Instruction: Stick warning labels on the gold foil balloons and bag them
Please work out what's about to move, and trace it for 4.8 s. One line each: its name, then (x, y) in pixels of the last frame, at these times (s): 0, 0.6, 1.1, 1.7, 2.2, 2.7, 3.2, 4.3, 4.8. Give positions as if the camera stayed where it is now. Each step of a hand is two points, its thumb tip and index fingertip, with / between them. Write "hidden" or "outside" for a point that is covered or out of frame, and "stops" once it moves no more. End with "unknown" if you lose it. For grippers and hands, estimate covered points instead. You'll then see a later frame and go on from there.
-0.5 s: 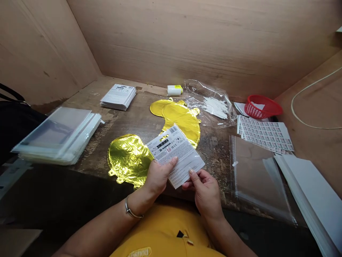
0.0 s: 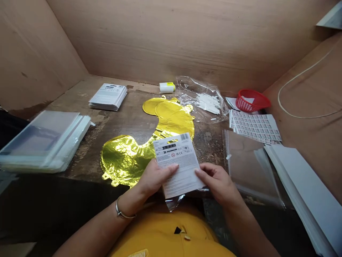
single bagged balloon packet with printed card: (179, 166) (180, 154) (189, 144) (186, 148) (183, 152) (181, 154) (183, 153) (167, 151) (167, 151)
left hand: (177, 167)/(179, 161) (184, 179)/(185, 173) (183, 180)/(179, 171) (181, 173)/(182, 168) (188, 178)/(187, 169) (189, 178)/(190, 174) (187, 179)/(187, 173) (172, 168)/(173, 151) (173, 167)/(173, 152)
right hand: (197, 169)/(197, 169) (196, 169)/(195, 169) (202, 165)/(203, 166) (196, 166)/(197, 168) (191, 177)/(193, 163) (188, 174)/(183, 168) (196, 168)/(189, 157) (206, 112)/(209, 109) unknown

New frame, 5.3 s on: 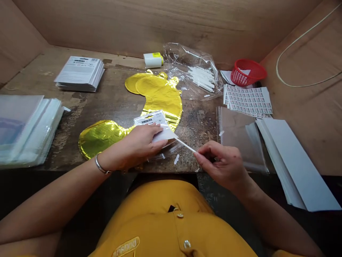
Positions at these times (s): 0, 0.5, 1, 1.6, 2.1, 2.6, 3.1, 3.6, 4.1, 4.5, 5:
single bagged balloon packet with printed card: (157, 128) (161, 132) (160, 132) (160, 131) (163, 136) (166, 135) (165, 135) (164, 135) (164, 138) (170, 141) (172, 141)
left hand: (169, 141)/(164, 138) (168, 147)/(166, 129) (164, 148)/(166, 125) (164, 149)/(169, 127) (153, 159)/(160, 153) (148, 165)/(159, 160) (150, 166)/(160, 160) (150, 165)/(161, 159) (158, 162)/(160, 163) (158, 164)/(160, 163) (170, 161)/(170, 160)
right hand: (197, 157)/(200, 162) (178, 147)/(180, 150) (176, 145)/(181, 147) (177, 146)/(173, 146) (177, 155)/(170, 149) (171, 157)/(169, 158) (164, 168)/(157, 169) (160, 163)/(157, 163) (163, 165)/(164, 169) unknown

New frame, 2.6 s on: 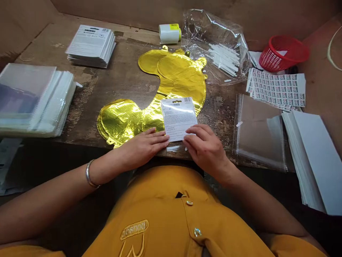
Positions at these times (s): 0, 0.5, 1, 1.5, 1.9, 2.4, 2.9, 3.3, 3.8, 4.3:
single bagged balloon packet with printed card: (180, 119) (179, 119) (178, 118) (178, 122) (184, 125) (186, 126) (184, 122) (185, 120) (173, 63) (82, 27)
left hand: (159, 148)/(170, 145) (161, 149)/(171, 144) (161, 148)/(172, 144) (170, 146)/(171, 147) (170, 148)/(172, 147) (182, 146)/(182, 146) (176, 137)/(175, 120) (175, 128)/(171, 102) (133, 81)/(131, 79) (66, 28)/(67, 34)
right hand: (185, 142)/(181, 143) (176, 152)/(168, 153) (172, 147)/(168, 147) (176, 149)/(177, 153) unknown

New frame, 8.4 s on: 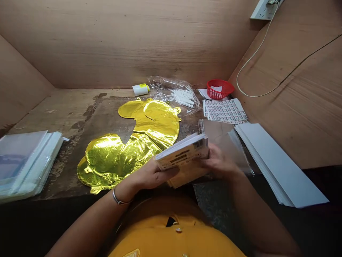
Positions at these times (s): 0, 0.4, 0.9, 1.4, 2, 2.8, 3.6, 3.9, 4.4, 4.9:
stack of bagged balloon packets: (183, 159) (193, 165) (187, 159) (197, 170) (293, 180) (283, 187) (229, 184) (226, 186) (233, 178) (232, 174)
large clear plastic bag: hidden hidden hidden hidden (224, 144) (223, 145) (220, 140) (222, 130) (224, 129) (232, 124)
left hand: (177, 171)/(181, 162) (185, 174)/(178, 159) (188, 160)/(186, 151) (201, 166)/(197, 161) (220, 157)/(218, 158) (211, 154)/(214, 157) (216, 154)/(224, 148) (210, 150)/(224, 146) (210, 155)/(228, 156) (213, 143)/(209, 142)
right hand: (191, 162)/(190, 143) (191, 168)/(189, 157) (197, 163)/(201, 149) (209, 167)/(205, 160) (309, 183)/(310, 177) (303, 185)/(297, 176) (239, 174)/(234, 159) (236, 176)/(230, 157) (242, 170)/(237, 154) (247, 170)/(246, 154)

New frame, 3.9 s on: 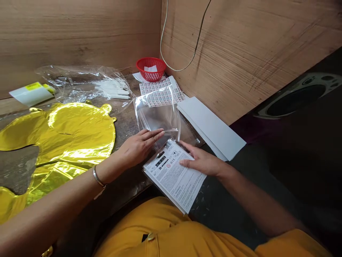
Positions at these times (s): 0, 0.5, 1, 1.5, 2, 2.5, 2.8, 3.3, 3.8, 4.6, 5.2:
stack of bagged balloon packets: (175, 175) (180, 163) (176, 161) (173, 162) (171, 166) (170, 166) (165, 159) (138, 153) (134, 152) (126, 158) (132, 158)
large clear plastic bag: (158, 118) (156, 117) (161, 108) (155, 105) (152, 110) (151, 114) (153, 92) (58, 55) (127, 133) (124, 150) (133, 159)
left hand: (153, 144)/(165, 134) (153, 151)/(168, 144) (148, 138)/(148, 137) (138, 146)/(140, 144) (135, 154)/(139, 150) (134, 160)/(140, 155) (134, 158)/(127, 146) (124, 153)/(117, 146) (126, 176)/(128, 160) (114, 175)/(125, 161) (122, 208)/(131, 193)
right hand: (180, 161)/(176, 141) (184, 152)/(180, 136) (185, 153)/(185, 133) (180, 152)/(179, 135) (177, 155)/(175, 140) (174, 156)/(172, 141) (174, 155)/(179, 135) (150, 157)/(159, 133) (139, 167)/(141, 155) (141, 162)/(140, 156) (141, 169)/(148, 159)

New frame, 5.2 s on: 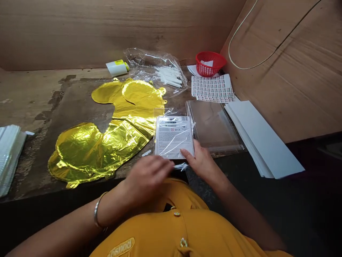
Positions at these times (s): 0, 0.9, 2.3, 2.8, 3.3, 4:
stack of bagged balloon packets: (174, 137) (177, 135) (169, 124) stops
large clear plastic bag: (174, 138) (176, 136) (170, 130) stops
left hand: (166, 169)/(175, 161) (170, 175)/(179, 167) (174, 167)/(180, 154) stops
right hand: (182, 149)/(186, 144) (178, 157)/(174, 148) (174, 138)/(171, 133) (173, 135)/(175, 137) (167, 134)/(168, 134) (175, 138)/(173, 132)

